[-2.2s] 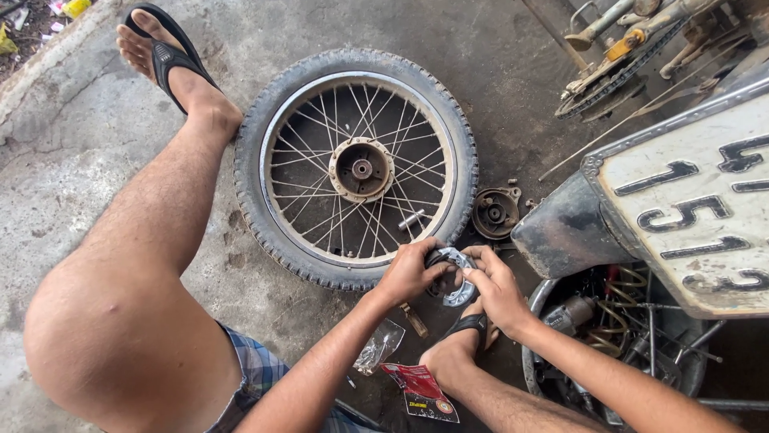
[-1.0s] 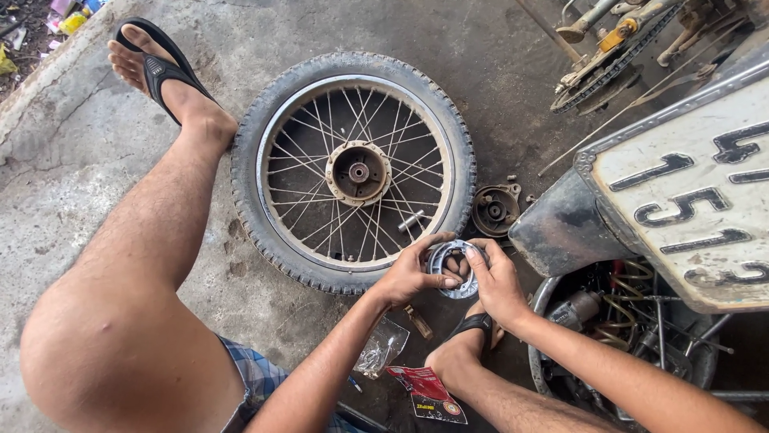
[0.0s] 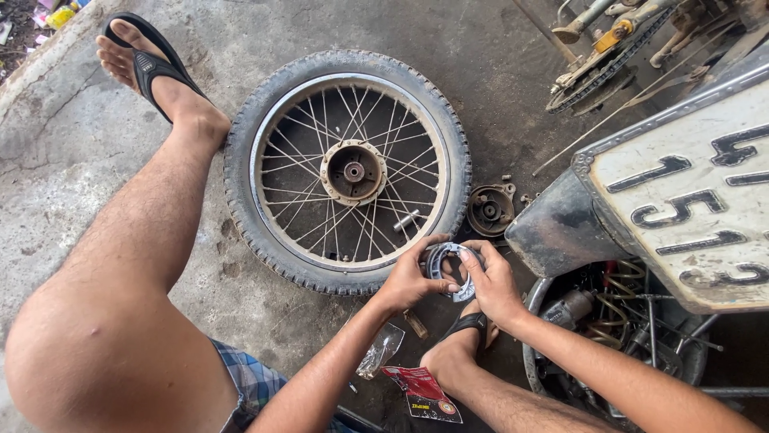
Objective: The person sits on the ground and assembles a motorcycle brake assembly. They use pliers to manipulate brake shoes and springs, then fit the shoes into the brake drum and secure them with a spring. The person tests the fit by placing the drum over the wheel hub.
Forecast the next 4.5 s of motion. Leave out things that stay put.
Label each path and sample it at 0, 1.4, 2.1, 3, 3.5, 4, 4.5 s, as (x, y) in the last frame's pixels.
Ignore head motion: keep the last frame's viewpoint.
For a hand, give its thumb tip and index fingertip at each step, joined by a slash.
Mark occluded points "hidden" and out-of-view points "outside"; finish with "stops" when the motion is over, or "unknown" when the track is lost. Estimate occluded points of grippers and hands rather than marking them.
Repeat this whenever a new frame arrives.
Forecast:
silver brake shoe pair with springs: (453, 271) (520, 303) (510, 315) (470, 277) stops
round metal brake backing plate with lever arm: (490, 209) (473, 203) (466, 234) (414, 250) (416, 251) (404, 255) (411, 250)
left hand: (454, 290)/(444, 231) (472, 234)/(460, 229) (133, 35)/(149, 9) (397, 247)/(388, 238) (396, 248)/(385, 248) (402, 266)/(394, 274) (407, 282)/(396, 285)
right hand: (465, 254)/(459, 251) (524, 280)/(520, 274) (515, 300)/(506, 293) (474, 254)/(467, 249) (472, 253)/(467, 248) stops

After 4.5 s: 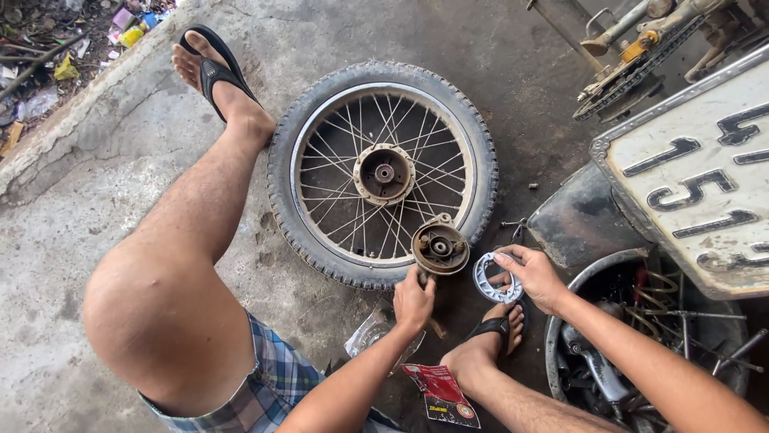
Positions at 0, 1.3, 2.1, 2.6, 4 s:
silver brake shoe pair with springs: (499, 277) (515, 271) (489, 266) (471, 255) (434, 237)
left hand: (435, 278)/(424, 280) (415, 248)/(421, 234) (441, 289)/(438, 275) (427, 277)/(419, 272) (424, 241)/(414, 235)
right hand: (497, 254)/(492, 251) (513, 250)/(512, 249) (487, 239)/(484, 239) (471, 228)/(471, 230) (431, 219)/(445, 223)

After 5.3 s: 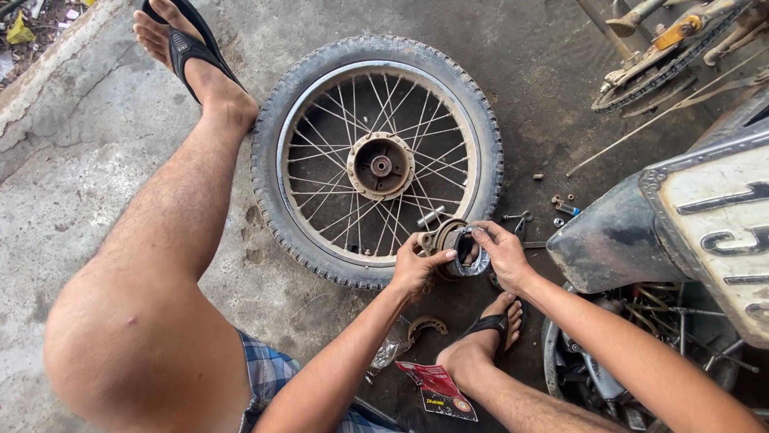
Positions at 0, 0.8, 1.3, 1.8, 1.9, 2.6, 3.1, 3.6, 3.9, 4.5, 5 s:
silver brake shoe pair with springs: (470, 250) (466, 256) (468, 253) (467, 250) (466, 251) (463, 247) (466, 241) (455, 241) (461, 246) stops
round metal brake backing plate with lever arm: (454, 247) (447, 251) (451, 248) (451, 243) (450, 243) (443, 241) (447, 236) (442, 236) (452, 241) stops
left hand: (457, 252)/(438, 239) (467, 264)/(455, 226) (470, 263)/(457, 229) (467, 251)/(451, 221) (466, 249)/(449, 220) (460, 245)/(440, 217) (465, 241)/(442, 213) (461, 239)/(441, 212) (470, 243)/(452, 215) (470, 246)/(455, 218) (467, 254)/(457, 232)
right hand: (474, 228)/(471, 224) (469, 234)/(464, 229) (475, 236)/(469, 230) (470, 231)/(461, 229) (469, 229)/(459, 228) (466, 226)/(461, 218) (461, 224)/(467, 216) (465, 217)/(462, 222) (468, 224)/(469, 232) (469, 226)/(477, 236) (470, 232)/(478, 241)

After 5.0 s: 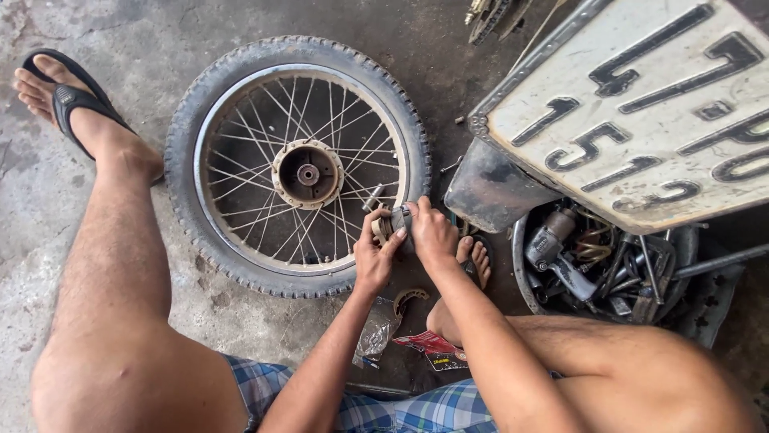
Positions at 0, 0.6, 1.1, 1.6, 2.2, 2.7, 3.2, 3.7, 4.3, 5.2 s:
silver brake shoe pair with springs: (402, 225) (404, 227) (394, 236) (373, 239) (373, 239) (374, 242) (373, 242) (373, 244) (373, 242) (364, 239)
round metal brake backing plate with lever arm: (388, 227) (389, 229) (378, 241) (364, 243) (363, 244) (363, 247) (363, 248) (361, 250) (364, 248) (357, 245)
left hand: (406, 232)/(391, 214) (401, 234)/(386, 221) (379, 240)/(367, 225) (356, 239)/(347, 221) (353, 242)/(345, 225) (353, 243)/(345, 226) (353, 245)/(344, 228) (354, 246)/(345, 229) (352, 244)/(345, 230) (341, 228)/(343, 215)
right hand: (410, 206)/(423, 211) (408, 203)/(419, 208) (401, 206)/(397, 215) (386, 212)/(390, 219) (389, 231)/(387, 217) (389, 232)/(389, 217) (389, 233)/(390, 218) (387, 234)/(391, 221) (386, 231)/(386, 211) (381, 232)/(387, 221)

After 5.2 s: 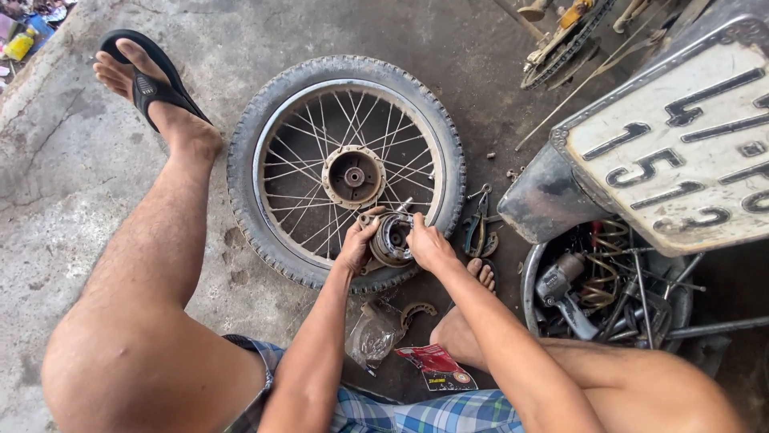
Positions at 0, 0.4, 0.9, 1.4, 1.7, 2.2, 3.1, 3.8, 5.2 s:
silver brake shoe pair with springs: (396, 236) (399, 237) (401, 238) (401, 238) (398, 234) (399, 233) (402, 234) (398, 238) (396, 252)
left hand: (380, 221)/(382, 209) (381, 222)/(382, 213) (383, 222)/(384, 213) (385, 220)/(385, 212) (383, 220)/(384, 211) (385, 216)/(385, 208) (387, 216)/(375, 222) (405, 271)/(404, 248) (407, 278)/(389, 230)
right hand: (414, 232)/(419, 225) (415, 233)/(421, 224) (415, 237)/(424, 220) (416, 237)/(424, 223) (412, 234)/(417, 217) (413, 233)/(426, 217) (411, 240)/(427, 230) (409, 238)/(425, 232) (513, 209)/(526, 209)

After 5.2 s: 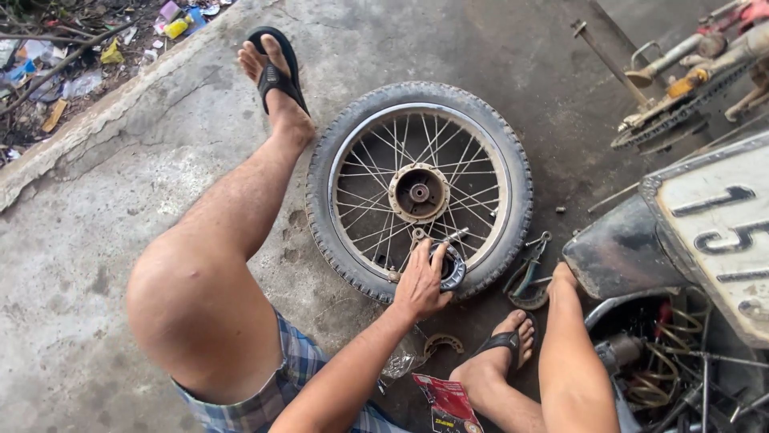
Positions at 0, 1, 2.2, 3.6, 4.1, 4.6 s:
silver brake shoe pair with springs: (445, 266) (444, 260) (452, 230) hidden hidden hidden
round metal brake backing plate with lever arm: (441, 267) (441, 261) (461, 232) (414, 183) (408, 177) (409, 175)
left hand: (448, 295)/(443, 242) (448, 289)/(433, 233) (480, 259)/(425, 199) (358, 205)/(366, 202) (381, 209)/(378, 203) (387, 208)/(387, 206)
right hand: (570, 262)/(584, 265) (492, 252)/(483, 247) (504, 210)/(486, 182) (401, 206)/(420, 157) (390, 192)/(421, 151) (388, 184)/(429, 152)

